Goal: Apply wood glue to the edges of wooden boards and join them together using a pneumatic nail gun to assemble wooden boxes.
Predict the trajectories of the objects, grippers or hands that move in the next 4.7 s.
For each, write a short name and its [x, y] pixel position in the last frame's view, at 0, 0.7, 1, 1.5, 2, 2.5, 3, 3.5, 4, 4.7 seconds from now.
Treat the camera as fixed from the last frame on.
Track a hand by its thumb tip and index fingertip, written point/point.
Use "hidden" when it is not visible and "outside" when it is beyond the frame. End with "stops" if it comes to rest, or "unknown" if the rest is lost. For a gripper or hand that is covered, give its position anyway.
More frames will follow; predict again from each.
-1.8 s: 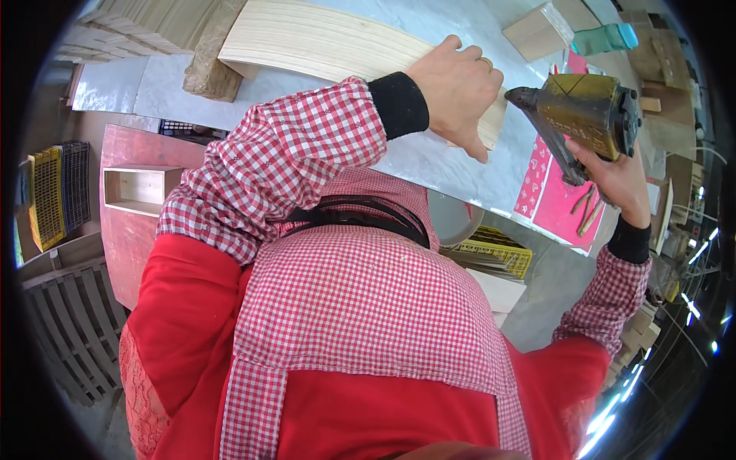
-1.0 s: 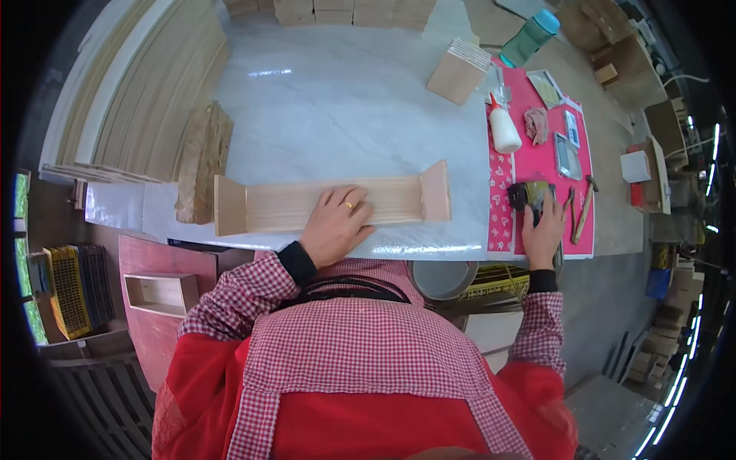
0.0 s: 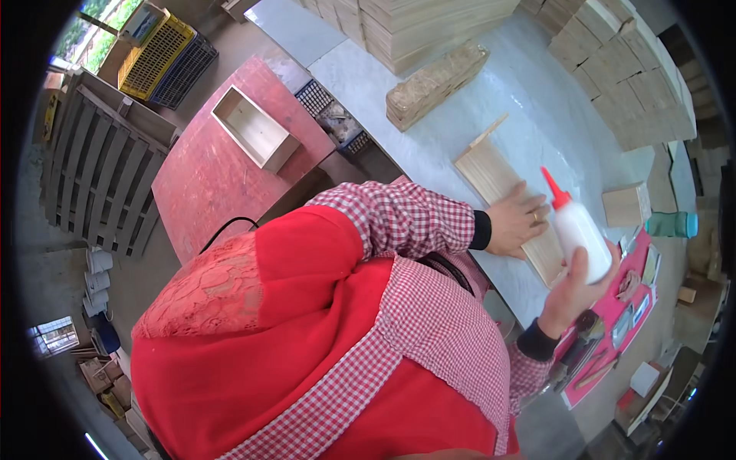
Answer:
white glue bottle with red nozzle: [577, 233] [539, 195] [547, 184] [564, 165] [610, 322] [594, 332] [612, 303] [617, 277] [616, 263] [624, 281]
U-shaped wooden box frame: [520, 213] [513, 219] [515, 219] [517, 215] [495, 188] [494, 189] [493, 190] [486, 182] [502, 190] [502, 190]
left hand: [521, 258]/[545, 228] [522, 257]/[547, 222] [522, 257]/[544, 221] [519, 256]/[541, 221] [492, 218]/[516, 190] unknown
right hand: [589, 248]/[611, 244] [540, 203]/[570, 192] [552, 187]/[576, 184] [571, 165]/[590, 168] [613, 332]/[623, 330] [595, 340]/[611, 334] [611, 306]/[625, 307] [614, 283]/[621, 295] [615, 265]/[622, 272] [626, 281]/[637, 280]

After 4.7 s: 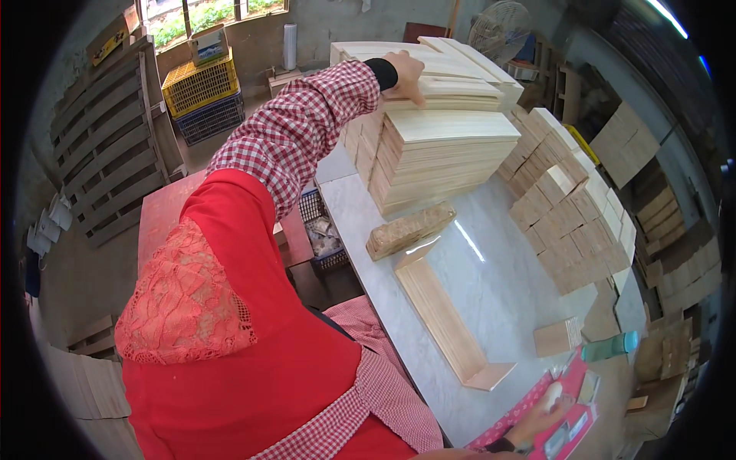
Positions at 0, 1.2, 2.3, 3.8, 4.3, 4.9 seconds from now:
U-shaped wooden box frame: [443, 319] [443, 319] [483, 369] [472, 373] [424, 269] [424, 269]
long light wooden board: [431, 66] [532, 313] [468, 298] [469, 312] [474, 319] [479, 321]
left hand: [418, 104]/[410, 79] [517, 317]/[573, 291] [460, 367]/[507, 341] [462, 376]/[506, 352] stops
right hand: [555, 397]/[568, 395] [562, 373]/[556, 365] [451, 379]/[495, 355] [448, 376]/[492, 353] [449, 380]/[495, 363] [454, 398]/[471, 389]

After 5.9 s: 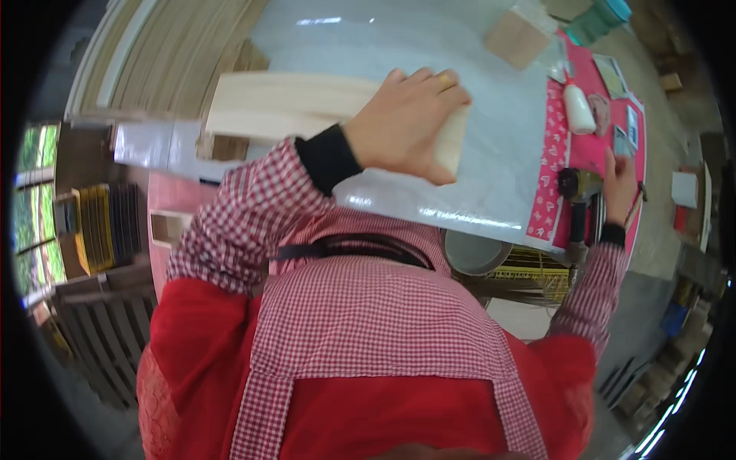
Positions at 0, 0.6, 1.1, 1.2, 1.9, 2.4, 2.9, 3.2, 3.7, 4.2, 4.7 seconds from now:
pneumatic nail gun: [581, 204] [604, 196] [553, 188] [545, 190] [521, 181] [533, 151] [533, 152] [550, 152] [614, 222] [611, 190] [646, 185]
U-shaped wooden box frame: [228, 147] [271, 150] [266, 147] [264, 149] [260, 151] [247, 177] [239, 185] [230, 198] [388, 157] [348, 195] [304, 197]
long light wooden board: [339, 112] [343, 96] [340, 88] [338, 89] [335, 93] [324, 104] [319, 110] [317, 109] [387, 98] [466, 144] [469, 142]
left hand: [443, 172]/[464, 103] [458, 166]/[474, 103] [457, 159]/[474, 101] [457, 159]/[474, 101] [458, 162]/[466, 103] [452, 183]/[445, 118] [447, 191]/[440, 122] [458, 175]/[449, 120] [402, 163]/[395, 129] [402, 203]/[400, 161] [414, 166]/[415, 79]
right hand: [607, 151]/[612, 160] [598, 213]/[604, 209] [572, 215]/[582, 177] [563, 223]/[574, 181] [549, 215]/[556, 170] [554, 177]/[568, 141] [559, 176]/[568, 149] [569, 173]/[579, 154] [607, 253]/[622, 227] [619, 218]/[635, 188] [646, 198]/[656, 189]

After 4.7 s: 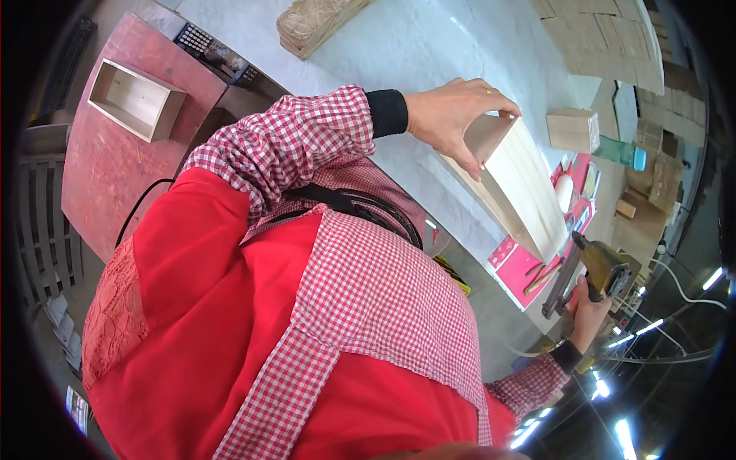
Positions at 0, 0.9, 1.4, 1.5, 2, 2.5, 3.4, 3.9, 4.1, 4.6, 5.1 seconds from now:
pneumatic nail gun: [596, 273] [575, 184] [580, 188] [580, 188] [581, 187] [580, 181] [592, 155] [588, 150] [583, 188] [567, 195] [568, 194]
U-shaped wooden box frame: [485, 195] [456, 188] [456, 189] [457, 189] [457, 190] [462, 195] [460, 193] [458, 192] [460, 196] [467, 200] [467, 200]
long light wooden board: [529, 190] [496, 187] [497, 189] [498, 188] [497, 190] [497, 187] [500, 185] [497, 184] [497, 190] [502, 195] [502, 195]
left hand: [471, 173]/[519, 113] [437, 159]/[488, 102] [482, 111]/[479, 123] [481, 109]/[477, 122] [485, 112]/[480, 122] [437, 172]/[484, 103] [444, 168]/[489, 105] [440, 167]/[483, 99] [446, 158]/[470, 90] [447, 130]/[469, 93] [446, 130]/[468, 94]
right hand: [585, 276]/[593, 275] [557, 239]/[590, 189] [559, 242]/[587, 197] [559, 241]/[586, 199] [560, 238]/[582, 199] [556, 229]/[574, 195] [575, 187]/[589, 170] [570, 189]/[584, 171] [556, 237]/[573, 213] [542, 251]/[570, 212] [543, 248]/[566, 215]

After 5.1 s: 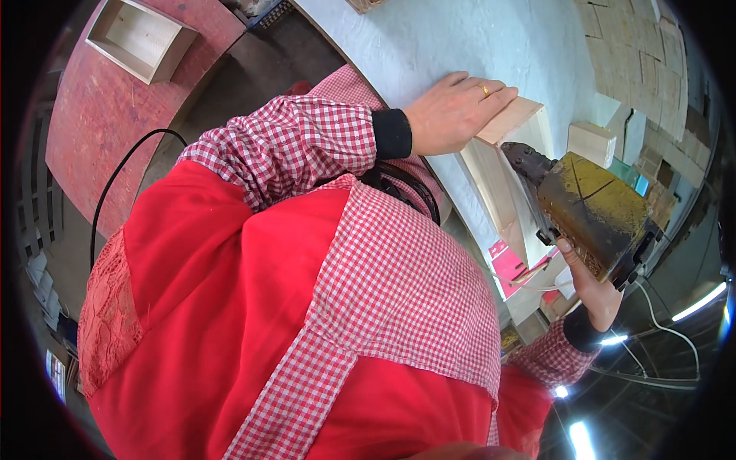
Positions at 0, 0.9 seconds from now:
pneumatic nail gun: [584, 209] [612, 270]
U-shaped wooden box frame: [490, 193] [471, 171]
long light wooden board: [524, 195] [536, 146]
left hand: [481, 120]/[513, 92] [469, 82]/[485, 59]
right hand: [554, 254]/[578, 227] [585, 273]/[590, 276]

